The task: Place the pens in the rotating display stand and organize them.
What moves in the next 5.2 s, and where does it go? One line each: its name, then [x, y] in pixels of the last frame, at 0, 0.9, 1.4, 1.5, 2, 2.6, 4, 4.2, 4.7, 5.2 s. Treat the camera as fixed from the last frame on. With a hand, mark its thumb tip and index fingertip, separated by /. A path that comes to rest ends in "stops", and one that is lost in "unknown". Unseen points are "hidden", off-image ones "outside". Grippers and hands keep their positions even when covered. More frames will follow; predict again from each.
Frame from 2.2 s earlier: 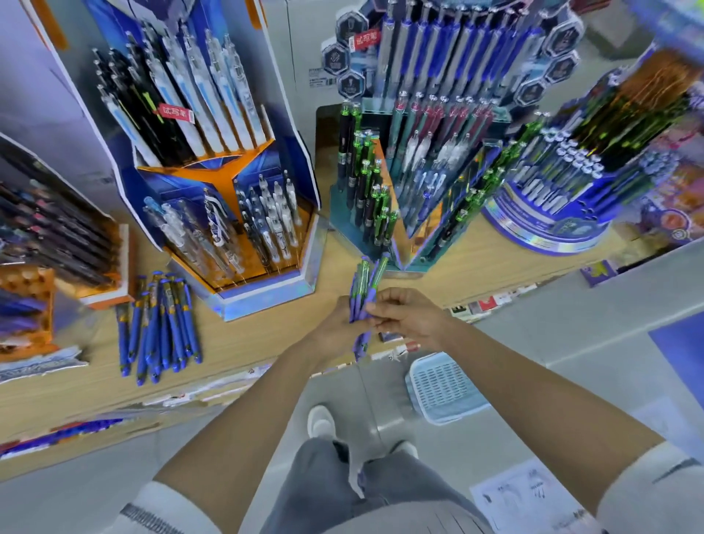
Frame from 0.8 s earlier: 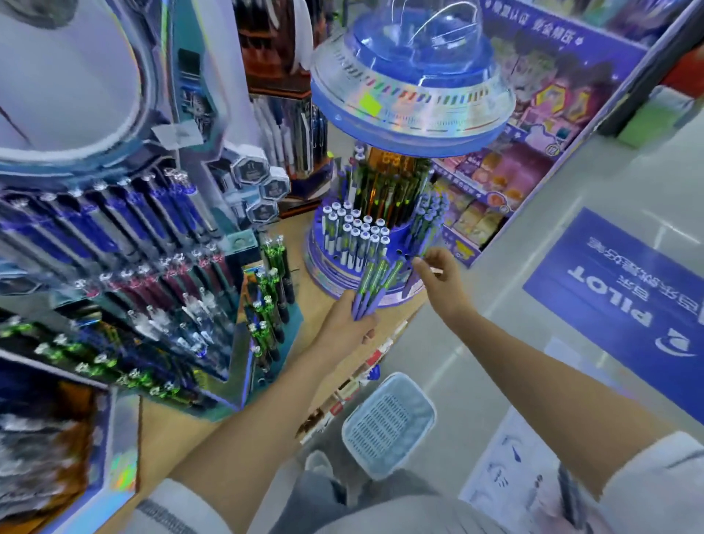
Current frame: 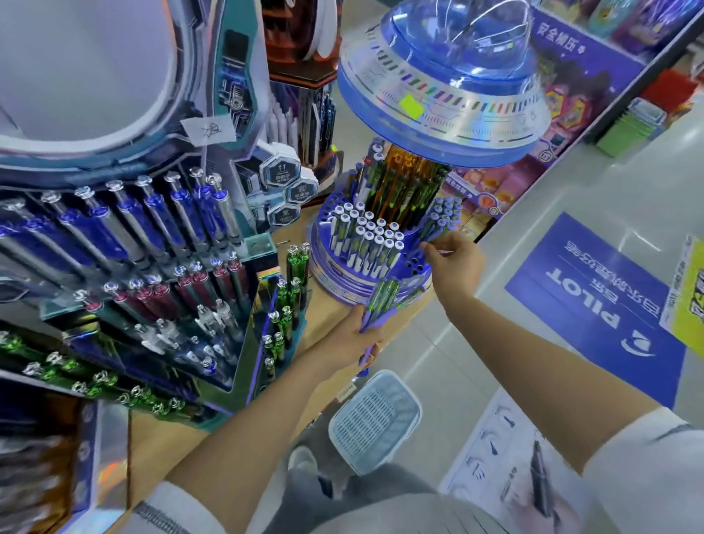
bunch of green and purple pens: [383, 303] [384, 297] [382, 298] [381, 297] [382, 295] [403, 292] [407, 284] [404, 275] [397, 272] [395, 271]
green and purple pen: hidden [403, 291] [461, 236] [454, 235] [441, 237] hidden hidden hidden hidden hidden
green and purple pen: hidden hidden hidden hidden hidden hidden [421, 276] [456, 254] [449, 248] [439, 244]
left hand: [382, 329]/[383, 320] [383, 327]/[380, 320] [382, 326]/[383, 316] [381, 328]/[380, 318] [381, 324]/[380, 317] [401, 312]/[407, 308] [401, 298]/[409, 308] [396, 292]/[403, 302] [394, 289]/[402, 292] [391, 290]/[402, 287]
right hand: [426, 243]/[430, 246] [399, 294]/[400, 288] [459, 229]/[470, 228] [452, 229]/[463, 228] [432, 232]/[456, 231] [413, 293]/[420, 299] [416, 279]/[422, 286] [454, 250]/[458, 254] [443, 245]/[454, 245] [432, 237]/[446, 247]

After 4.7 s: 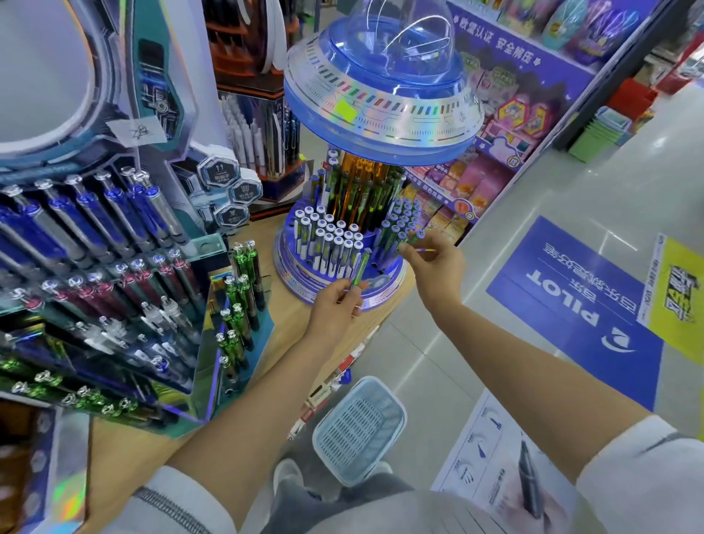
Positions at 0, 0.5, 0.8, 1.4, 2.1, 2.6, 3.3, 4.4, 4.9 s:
bunch of green and purple pens: [359, 271] [356, 271] [359, 270] [371, 256] [368, 244] [374, 260] [372, 250] [370, 250] [380, 252]
green and purple pen: [407, 247] [397, 243] [393, 244] hidden hidden hidden hidden hidden hidden
left hand: [355, 288]/[364, 290] [353, 288]/[364, 285] [354, 288]/[364, 286] [372, 276]/[375, 273] [381, 254]/[376, 257] [383, 258]/[375, 253] [383, 256]/[383, 260] [378, 258]/[374, 259] [384, 257]/[374, 255]
right hand: [401, 244]/[412, 243] [390, 237]/[404, 245] [387, 239]/[403, 238] [415, 231]/[412, 241] [392, 246]/[413, 207] [410, 230]/[417, 202] [408, 253]/[415, 209] stops

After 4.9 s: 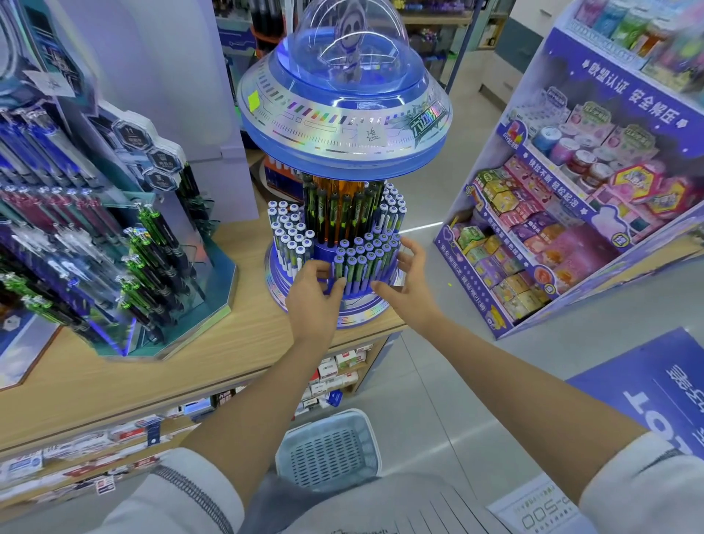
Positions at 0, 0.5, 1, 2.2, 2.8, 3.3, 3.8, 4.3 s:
rotating blue UFO-shaped pen display stand: [341, 182] [344, 179] [346, 180] [347, 181] [350, 175] [355, 178] [361, 189] [361, 189]
left hand: [339, 276]/[331, 270] [326, 298]/[326, 278] [305, 331]/[303, 285] [302, 298]/[278, 246] [315, 292]/[307, 245] [306, 266]/[284, 222] [235, 316]/[240, 306] [77, 443]/[87, 402]
right hand: [374, 283]/[397, 242] [381, 287]/[400, 257] [324, 338]/[336, 298] [352, 293]/[373, 256] [361, 270]/[359, 249] [340, 278]/[356, 236] [287, 300]/[280, 294] [160, 395]/[168, 373]

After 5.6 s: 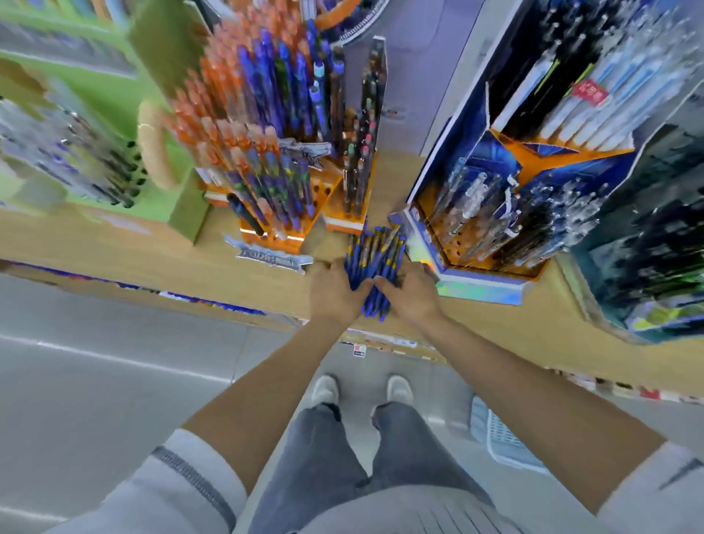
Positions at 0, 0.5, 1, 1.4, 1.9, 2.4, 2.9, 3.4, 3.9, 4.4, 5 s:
bunch of blue and orange pens: [374, 264] [375, 271] [376, 272] [376, 271] [382, 272] [386, 273] [551, 379] outside outside outside outside
blue and orange pen: hidden hidden hidden hidden hidden hidden [591, 434] outside outside outside outside
left hand: [367, 277]/[346, 271] [367, 276]/[352, 282] [356, 280]/[347, 288] [357, 270]/[352, 285] [357, 276]/[362, 289] [379, 300]/[388, 297] [565, 446]/[555, 443] outside outside outside outside
right hand: [376, 274]/[393, 276] [377, 280]/[381, 285] [388, 279]/[392, 289] [383, 274]/[386, 286] [388, 277]/[387, 281] [395, 298]/[397, 293] [571, 426]/[577, 420] outside outside outside outside

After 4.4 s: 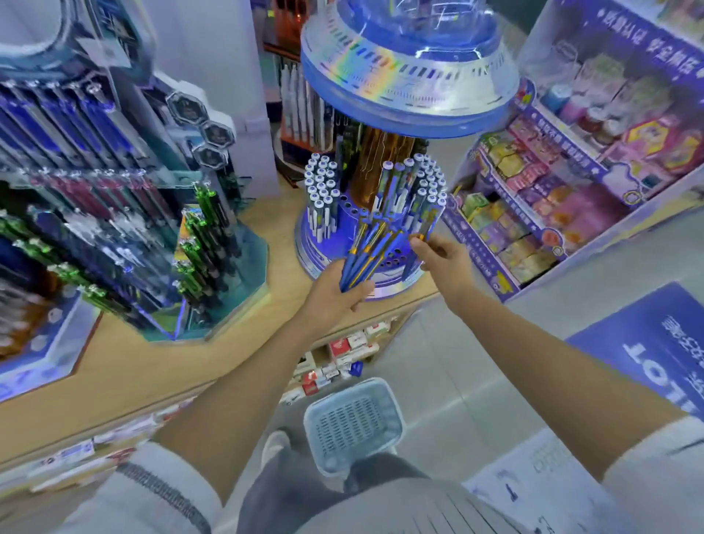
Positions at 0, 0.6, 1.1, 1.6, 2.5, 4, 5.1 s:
bunch of blue and orange pens: [368, 253] [349, 247] [341, 245] [355, 253] [355, 241] [356, 250] [343, 244]
blue and orange pen: [419, 242] [411, 221] [397, 226] hidden hidden hidden hidden
left hand: [371, 283]/[363, 276] [347, 275]/[346, 266] [336, 274]/[336, 262] [352, 281]/[350, 274] [345, 267]/[341, 269] [352, 271]/[354, 269] [333, 263]/[340, 263]
right hand: [413, 238]/[415, 252] [404, 226]/[404, 224] [392, 239]/[402, 232] [370, 252]/[368, 257] [422, 213]/[421, 211] [385, 243]/[389, 247] [416, 237]/[422, 232]

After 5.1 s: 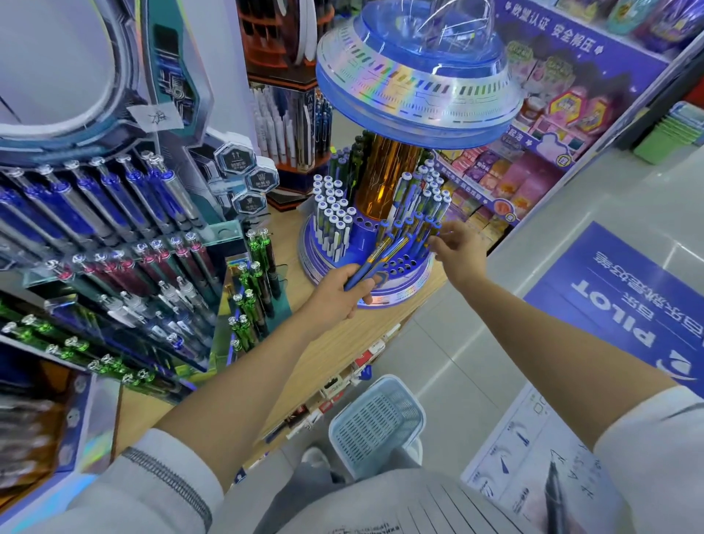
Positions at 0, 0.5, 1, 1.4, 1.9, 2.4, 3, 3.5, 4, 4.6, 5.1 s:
blue and orange pen: hidden hidden hidden hidden [440, 238] [436, 234] [435, 233] [437, 232] [434, 227] [429, 224] hidden
left hand: [371, 280]/[377, 279] [390, 280]/[395, 277] [376, 274]/[385, 278] [373, 274]/[383, 275] [386, 273]/[385, 262] [381, 290]/[374, 260] [382, 288]/[377, 263] [365, 278]/[365, 266] [364, 278]/[366, 268] [365, 277]/[364, 264] [360, 287]/[360, 268]
right hand: [432, 238]/[435, 232] [405, 260]/[403, 266] [443, 235]/[449, 243] [423, 249]/[431, 255] [456, 232]/[461, 239] [433, 234]/[441, 239] [434, 237]/[441, 244] [438, 234]/[447, 243] [435, 231]/[444, 239] [426, 224]/[431, 240] [414, 246]/[414, 251]

